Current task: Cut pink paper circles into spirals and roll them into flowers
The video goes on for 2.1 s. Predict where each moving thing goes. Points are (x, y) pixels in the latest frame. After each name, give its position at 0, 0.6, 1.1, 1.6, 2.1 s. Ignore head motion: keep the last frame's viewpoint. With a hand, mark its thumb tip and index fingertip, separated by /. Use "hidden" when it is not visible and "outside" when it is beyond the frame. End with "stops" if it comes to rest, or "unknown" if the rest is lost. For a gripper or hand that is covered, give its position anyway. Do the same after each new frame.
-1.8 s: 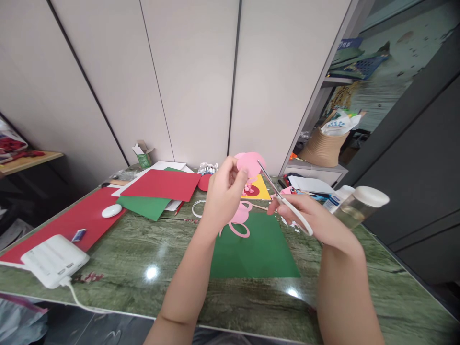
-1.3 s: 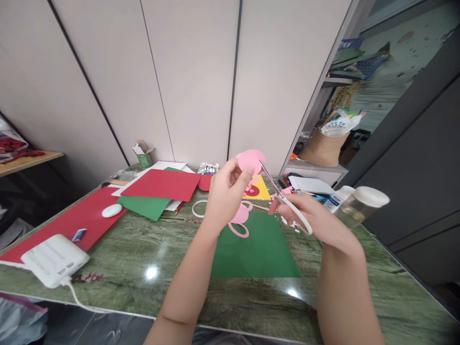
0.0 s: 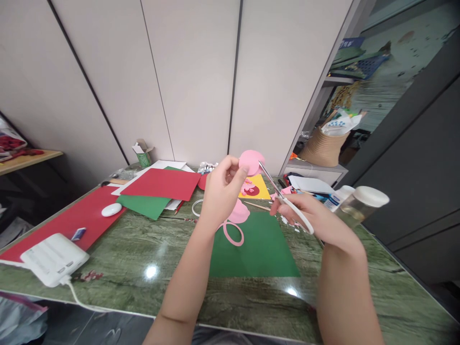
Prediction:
left hand: (249, 166)/(247, 174) (252, 169)/(251, 180) (251, 169)/(248, 179) (248, 165)/(245, 174) (258, 170)/(254, 179)

